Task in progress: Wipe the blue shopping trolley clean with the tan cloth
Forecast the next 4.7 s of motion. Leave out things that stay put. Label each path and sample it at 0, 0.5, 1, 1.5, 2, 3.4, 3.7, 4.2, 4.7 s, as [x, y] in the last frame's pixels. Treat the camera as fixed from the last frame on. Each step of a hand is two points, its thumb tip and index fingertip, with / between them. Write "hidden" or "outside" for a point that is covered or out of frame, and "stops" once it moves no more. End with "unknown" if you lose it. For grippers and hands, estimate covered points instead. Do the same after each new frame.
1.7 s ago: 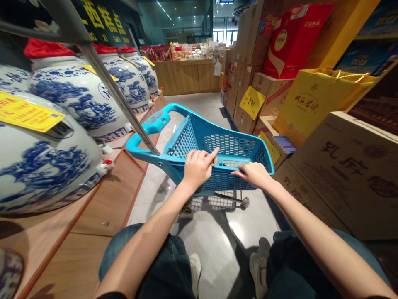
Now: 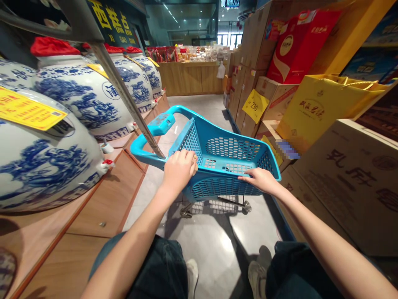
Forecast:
tan cloth: [194, 162] [187, 156] hidden hidden hidden hidden hidden hidden [199, 157]
left hand: [195, 161]/[194, 159] [187, 161]/[191, 158] [184, 160]/[190, 157] [196, 164]/[201, 161] [192, 164]/[200, 159] [191, 164]/[199, 159] [199, 168]/[210, 163] [180, 159]/[189, 157] [200, 163]/[202, 156]

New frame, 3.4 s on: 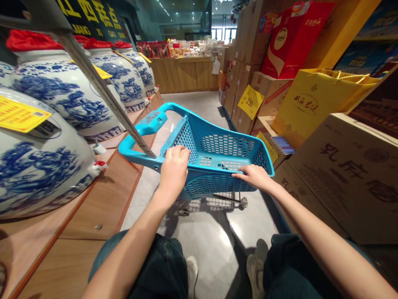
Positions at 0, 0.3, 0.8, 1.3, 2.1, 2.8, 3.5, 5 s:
tan cloth: hidden hidden hidden [194, 156] [224, 164] [226, 168] [229, 164] [238, 156]
blue shopping trolley: [204, 158] [204, 157] [202, 156] [202, 157] [203, 154] [204, 154] [203, 153] [204, 145]
left hand: [186, 163]/[195, 158] [195, 167]/[206, 162] [175, 158]/[184, 156] [196, 162]/[197, 154] [214, 171]/[210, 166] [215, 169]/[212, 157] [215, 167]/[210, 169] [222, 157]/[216, 157]
right hand: [232, 174]/[239, 177] [231, 174]/[239, 178] [230, 175]/[239, 179] [231, 174]/[238, 176] [232, 163]/[231, 166] [230, 172]/[228, 168] [232, 172]/[230, 162] [241, 159]/[239, 158]

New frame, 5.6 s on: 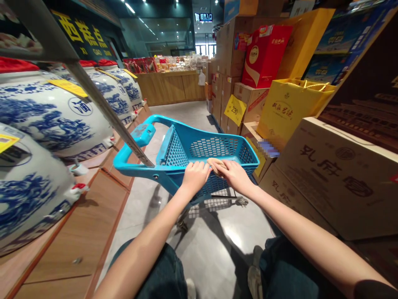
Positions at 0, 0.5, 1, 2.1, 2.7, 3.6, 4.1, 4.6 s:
tan cloth: [216, 164] [220, 165] [223, 165] [223, 168] [229, 167] [229, 168] [225, 170] [225, 169]
right hand: [223, 171]/[215, 163] [228, 170]/[220, 164] [229, 169]/[221, 164] [230, 171]/[219, 163] [229, 168]/[228, 167] stops

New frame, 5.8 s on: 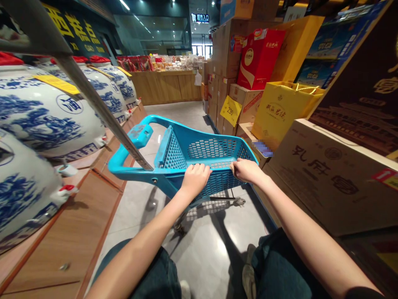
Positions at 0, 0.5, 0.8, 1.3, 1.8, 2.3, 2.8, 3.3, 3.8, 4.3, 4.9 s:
tan cloth: [234, 167] [235, 167] [217, 170] [219, 170] [217, 168] [213, 167] [213, 168] [217, 168] [226, 166] [231, 165] [230, 165]
right hand: [232, 168]/[233, 171] [232, 168]/[234, 172] [220, 170]/[219, 171] [223, 171]/[222, 171] [221, 173]/[216, 167] [218, 173]/[212, 166] [217, 173]/[212, 167] [223, 172]/[214, 166] [229, 173]/[225, 164] [230, 169]/[226, 164] [232, 170]/[228, 165]

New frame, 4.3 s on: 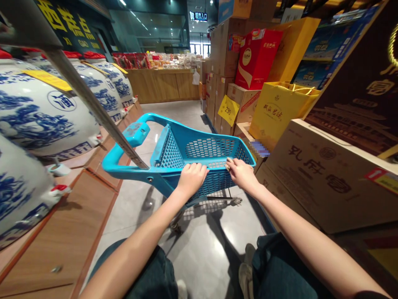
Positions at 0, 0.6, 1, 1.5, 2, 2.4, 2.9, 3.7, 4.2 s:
tan cloth: [229, 164] [228, 165] [237, 162] [236, 163] [225, 165] [215, 166] [218, 166] [239, 164] [238, 164]
right hand: [228, 169]/[224, 164] [229, 170]/[225, 165] [234, 165]/[233, 168] [232, 164]/[232, 169] [225, 167]/[220, 167] [219, 172]/[213, 165] [221, 172]/[217, 164] [235, 163]/[238, 170] [234, 163]/[237, 170]

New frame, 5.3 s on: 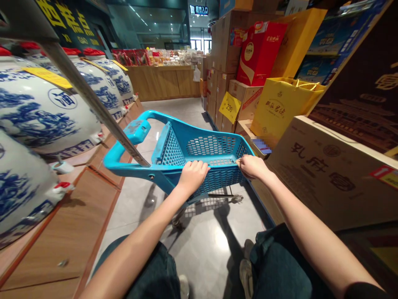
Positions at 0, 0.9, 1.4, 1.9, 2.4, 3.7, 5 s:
tan cloth: [239, 162] [218, 164] [229, 166] [229, 166] [231, 165] [222, 165] [232, 164]
right hand: [236, 162]/[238, 168] [223, 168]/[218, 162] [224, 170]/[215, 161] [227, 169]/[218, 161] [229, 168]/[224, 161] [224, 168]/[223, 166] [230, 163]/[233, 167]

